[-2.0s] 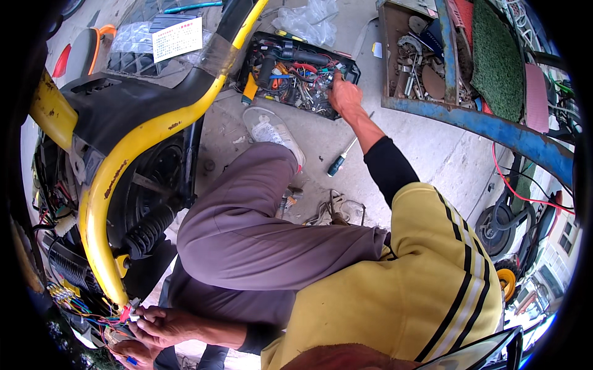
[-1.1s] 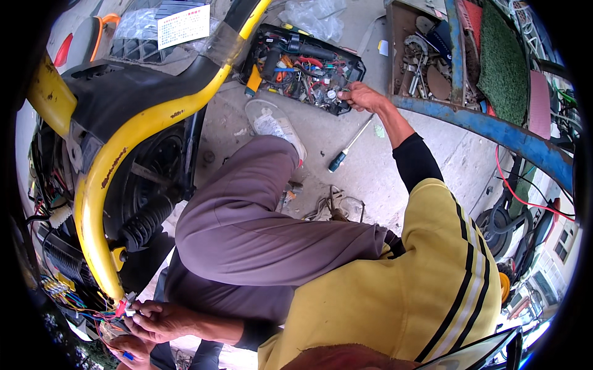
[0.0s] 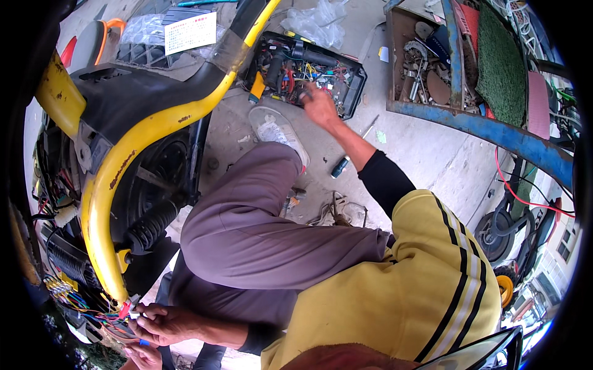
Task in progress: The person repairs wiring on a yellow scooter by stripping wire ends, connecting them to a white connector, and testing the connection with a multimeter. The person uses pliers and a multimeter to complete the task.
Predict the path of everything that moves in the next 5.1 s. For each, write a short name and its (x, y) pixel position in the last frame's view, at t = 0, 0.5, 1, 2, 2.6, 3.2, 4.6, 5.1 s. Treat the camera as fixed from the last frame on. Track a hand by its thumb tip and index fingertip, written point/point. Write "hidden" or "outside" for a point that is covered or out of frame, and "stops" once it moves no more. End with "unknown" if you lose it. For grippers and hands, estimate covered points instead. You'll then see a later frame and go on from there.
black heat gun: (309, 55) (309, 55) (312, 56) (290, 78) stops
right hand: (302, 98)/(302, 84) (310, 98)/(313, 79) (326, 72)/(329, 59) (321, 73)/(321, 67) (314, 78)/(317, 66) (332, 77)/(334, 68) (325, 103)/(316, 91) (321, 88)/(315, 79)

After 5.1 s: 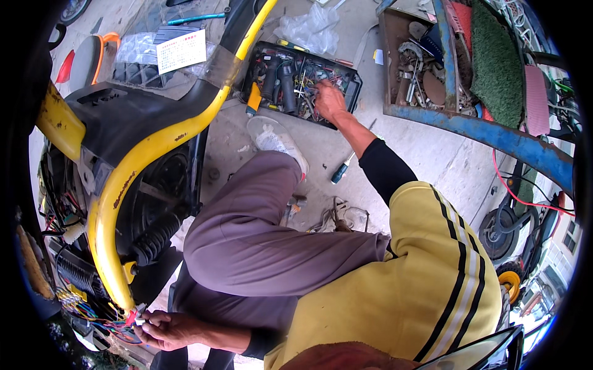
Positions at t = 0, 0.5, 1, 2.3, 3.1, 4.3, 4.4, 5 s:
white connector with long colored wires: (320, 88) (328, 107) (299, 161) (199, 247) (182, 265) (188, 290) (188, 290) (185, 282)
left hand: (138, 316)/(129, 315) (137, 315)/(127, 310) (139, 309)/(123, 302) (134, 298)/(117, 287) (200, 291)/(169, 301) (170, 312)/(182, 292) (170, 312)/(183, 292) (174, 302)/(181, 288)
right hand: (318, 96)/(312, 87) (326, 112)/(314, 96) (299, 195)/(277, 156) (199, 258)/(186, 273) (168, 255)/(177, 266) (212, 301)/(213, 296) (212, 302)/(213, 297) (208, 294)/(211, 289)

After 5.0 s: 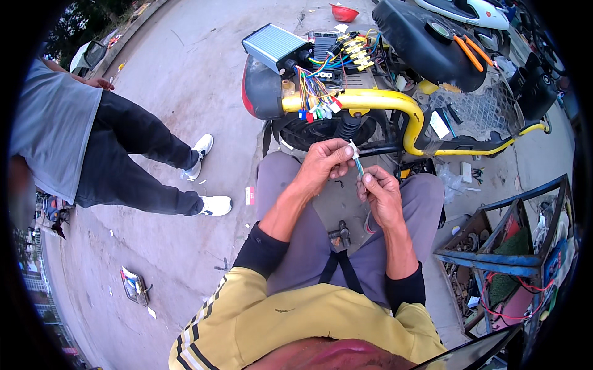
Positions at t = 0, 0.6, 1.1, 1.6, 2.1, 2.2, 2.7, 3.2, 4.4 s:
white connector with long colored wires: (356, 157) (354, 159) (359, 157) (356, 156) (436, 187) (431, 199) (419, 216) hidden hidden
small white connector with short wire ends: hidden hidden hidden hidden hidden hidden hidden (419, 233) (434, 204)
left hand: (351, 148)/(355, 154) (347, 153)/(355, 152) (342, 150)/(349, 146) (341, 145)/(351, 142) (335, 142)/(342, 141) (343, 143)/(347, 141) (349, 143)/(353, 143) (348, 143)/(350, 144) (375, 165)/(376, 159)
right hand: (365, 173)/(360, 176) (366, 176)/(361, 176) (372, 174)/(367, 177) (368, 174)/(363, 172) (432, 202)/(432, 198) (426, 212)/(426, 210) (425, 222)/(427, 220) (421, 232)/(422, 228) (431, 205)/(431, 202)

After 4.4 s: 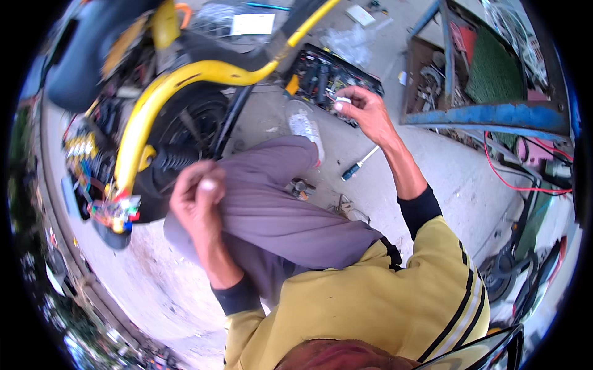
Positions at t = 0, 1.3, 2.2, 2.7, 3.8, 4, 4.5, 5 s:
small white connector with short wire ends: (342, 100) (146, 172) (142, 183) (137, 180) (133, 182) (132, 183) (131, 184) (134, 191)
multicolored controller wire bundle with plugs: (118, 213) (108, 207) (106, 199) (105, 198) (105, 198) (105, 198) (106, 199) (107, 205)
left hand: (206, 179)/(206, 164) (126, 201)/(121, 205) (126, 192)/(120, 182) (127, 190)/(123, 184) (128, 191)/(124, 183) (130, 191)/(124, 184) (131, 194)/(126, 185) (131, 204)/(126, 192)
right hand: (338, 106)/(338, 100) (150, 185)/(139, 176) (147, 186)/(142, 176) (142, 182)/(136, 174) (136, 192)/(133, 177) (135, 192)/(131, 178) (133, 192)/(128, 178) (144, 192)/(142, 190)

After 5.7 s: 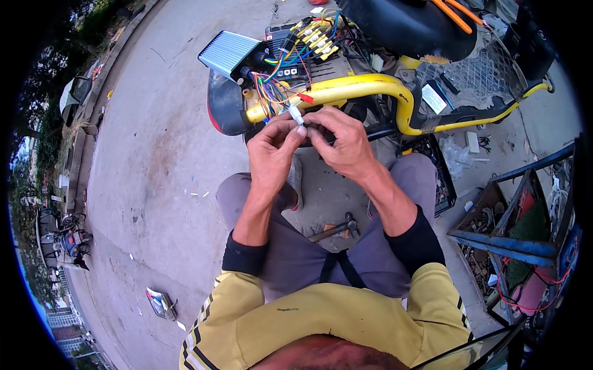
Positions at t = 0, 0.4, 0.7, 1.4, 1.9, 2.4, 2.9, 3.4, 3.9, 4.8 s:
left hand: (300, 128)/(303, 124) (305, 134)/(305, 133) (304, 135)/(307, 135) (296, 132)/(301, 130) (298, 129)/(304, 133) (301, 136)/(301, 136) (303, 136)/(298, 140) (299, 141)/(296, 141) (300, 143)/(297, 140) (299, 137)/(301, 125)
right hand: (311, 131)/(308, 117) (312, 124)/(305, 121) (308, 128)/(302, 127) (306, 129)/(307, 128) (309, 132)/(308, 129) (312, 127)/(309, 123) (308, 131)/(307, 132) (305, 133)/(306, 134) (301, 135)/(301, 135) (320, 127)/(308, 118)

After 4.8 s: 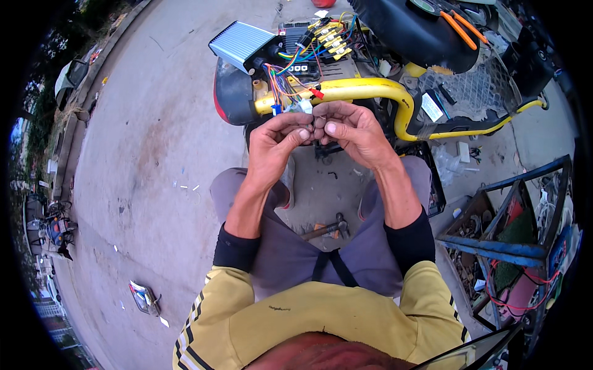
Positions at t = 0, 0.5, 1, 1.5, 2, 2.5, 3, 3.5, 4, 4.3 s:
left hand: (306, 132)/(308, 120) (304, 121)/(303, 114) (297, 119)/(301, 117) (302, 123)/(301, 120) (301, 129)/(301, 128) (305, 127)/(304, 119) stops
right hand: (329, 123)/(317, 113) (316, 118)/(312, 111) (311, 127)/(308, 120) (311, 127)/(308, 120) (312, 132)/(310, 127) (314, 124)/(313, 118) (318, 115)/(314, 110) (315, 118)/(311, 113) (314, 122)/(317, 107) (313, 124)/(318, 111)

